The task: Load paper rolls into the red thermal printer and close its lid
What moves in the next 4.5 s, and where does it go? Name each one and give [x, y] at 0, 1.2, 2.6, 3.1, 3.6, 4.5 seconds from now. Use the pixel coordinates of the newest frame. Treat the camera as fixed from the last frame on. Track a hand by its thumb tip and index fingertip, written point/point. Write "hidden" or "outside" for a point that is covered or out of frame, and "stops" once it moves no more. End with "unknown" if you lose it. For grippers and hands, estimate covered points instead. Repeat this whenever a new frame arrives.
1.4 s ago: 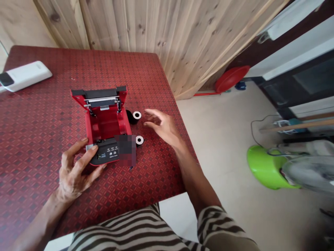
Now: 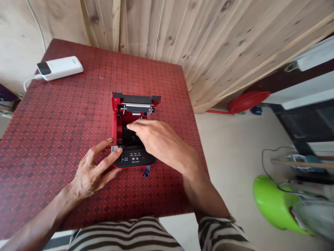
black paper roll with white end: [130, 133] hidden hidden [131, 136] [126, 134] [155, 123]
left hand: [115, 164]/[119, 150] [133, 167]/[134, 141] [118, 164]/[115, 150] [118, 164]/[113, 152] [119, 167]/[117, 155] [117, 162]/[120, 153]
right hand: [137, 133]/[127, 136] [144, 154]/[134, 153] [160, 135]/[157, 132] [161, 135]/[157, 133] [129, 127]/[125, 128] [150, 125]/[153, 120]

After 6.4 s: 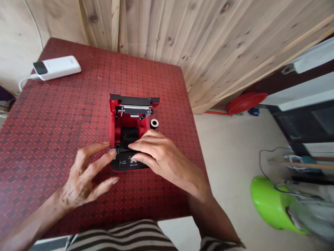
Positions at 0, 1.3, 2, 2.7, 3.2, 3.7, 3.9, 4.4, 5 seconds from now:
black paper roll with white end: [129, 135] hidden hidden hidden [131, 138] [125, 135] [127, 133] [163, 150] [157, 153]
left hand: [114, 172]/[113, 151] [126, 170]/[126, 145] [116, 167]/[112, 154] [116, 166]/[111, 153] [115, 167]/[112, 152] [118, 166]/[118, 149] [119, 166]/[119, 149] [125, 167]/[120, 145] [124, 164]/[124, 146]
right hand: [131, 154]/[128, 152] [165, 143]/[162, 150] [156, 143]/[155, 152] [155, 143]/[155, 153] [152, 142]/[147, 142] [127, 130]/[124, 130] [130, 134]/[128, 131] [158, 154]/[158, 147] [154, 130]/[155, 118]

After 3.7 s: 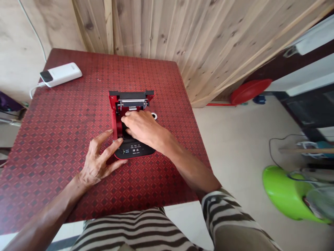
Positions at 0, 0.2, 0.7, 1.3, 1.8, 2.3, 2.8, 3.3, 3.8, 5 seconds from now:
black paper roll with white end: [154, 116] [154, 116] [154, 116] [154, 118] [153, 123] [128, 128] [131, 126] [132, 128] hidden hidden
black paper roll with white end: [127, 130] [128, 126] [163, 140] [158, 142] stops
left hand: [123, 157]/[121, 140] [124, 158]/[122, 139] [129, 159]/[123, 136] [128, 155]/[126, 136] [127, 157]/[122, 137] [125, 158]/[121, 138] [126, 160]/[112, 121] [127, 117]/[126, 93] [134, 160]/[134, 129] [121, 158]/[119, 143]
right hand: [128, 125]/[125, 125] [131, 127]/[129, 124] [159, 145]/[158, 138] [154, 124]/[154, 113] [154, 131]/[150, 122] [132, 122]/[130, 128] [136, 138]/[128, 134] [135, 138]/[135, 143] [143, 143]/[138, 149] [155, 130]/[143, 128]

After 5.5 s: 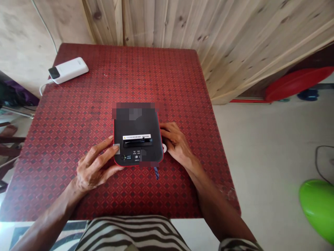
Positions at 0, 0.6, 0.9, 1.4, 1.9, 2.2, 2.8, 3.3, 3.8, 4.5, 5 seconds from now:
red thermal printer with black lid: [137, 136] [137, 137] [138, 136] [136, 128] [137, 128] [136, 128] [132, 128] [132, 126] [135, 125] [137, 128] [134, 129]
black paper roll with white end: hidden hidden hidden [132, 131] [128, 126] [129, 128] [164, 123] stops
black paper roll with white end: [164, 148] [164, 148] [164, 148] [164, 148] [164, 148] [164, 148] [164, 148] [165, 147] [133, 132] [129, 132] [133, 132]
left hand: [120, 161]/[117, 146] [122, 163]/[117, 148] [122, 163]/[118, 147] [123, 163]/[117, 147] [122, 161]/[123, 149] [122, 160]/[122, 149] [123, 159]/[124, 149] [122, 159]/[123, 149] [122, 161]/[123, 150] [122, 165]/[119, 149] [124, 112]/[115, 75]
right hand: [162, 135]/[148, 130] [162, 133]/[150, 130] [163, 131]/[154, 126] [133, 128]/[129, 130] [132, 122]/[128, 123] [137, 127]/[131, 126] [156, 128]/[162, 121] [163, 151]/[160, 145] [140, 130]/[134, 129] [134, 136]/[132, 137] [138, 142]/[132, 144]

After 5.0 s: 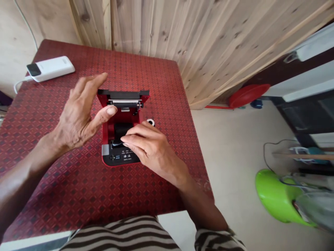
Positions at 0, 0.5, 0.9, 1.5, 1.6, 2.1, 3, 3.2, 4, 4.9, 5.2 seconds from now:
red thermal printer with black lid: [123, 130] [125, 135] [126, 135] [128, 137] [128, 137] [129, 139] [128, 136] [128, 137] [128, 132] [126, 131] [126, 130]
black paper roll with white end: [122, 132] hidden hidden hidden hidden hidden hidden [127, 136] [121, 130] [153, 152] [154, 152]
left hand: [114, 113]/[105, 77] [123, 168]/[123, 135] [122, 162]/[124, 137] [127, 163]/[127, 138] [128, 164]/[127, 138] [116, 165]/[116, 149] [115, 166]/[111, 149] [115, 166]/[110, 150] [113, 165]/[110, 150] [114, 162]/[112, 149] [115, 162]/[113, 149]
right hand: [126, 142]/[121, 145] [131, 153]/[124, 147] [155, 149]/[150, 141] [153, 160]/[146, 148] [154, 157]/[146, 147] [159, 149]/[150, 145] [173, 146]/[161, 141] [156, 143]/[148, 138] [124, 132]/[121, 130] [155, 159]/[153, 150] [174, 134]/[171, 127]

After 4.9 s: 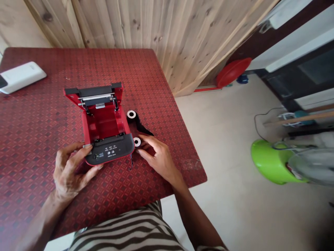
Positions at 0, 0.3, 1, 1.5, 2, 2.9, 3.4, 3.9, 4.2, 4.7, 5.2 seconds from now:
red thermal printer with black lid: [104, 127] [104, 126] [107, 128] [107, 126] [105, 127] [104, 132] [106, 132] stops
black paper roll with white end: [131, 116] [131, 116] [146, 104] [108, 132] [104, 129] hidden hidden hidden hidden hidden [105, 129]
left hand: [100, 160]/[90, 147] [100, 160]/[89, 147] [100, 162]/[90, 147] [101, 164]/[90, 147] [98, 167]/[87, 148] [109, 168]/[100, 134] [110, 160]/[103, 137] [95, 163]/[88, 152] [97, 162]/[89, 148] [99, 161]/[88, 147] [101, 162]/[90, 149]
right hand: [141, 150]/[138, 141] [154, 121]/[151, 115] [138, 117]/[139, 105] [112, 126]/[110, 129] [113, 135]/[94, 134] [111, 147]/[104, 148] [141, 120]/[135, 119] [140, 122]/[137, 123] stops

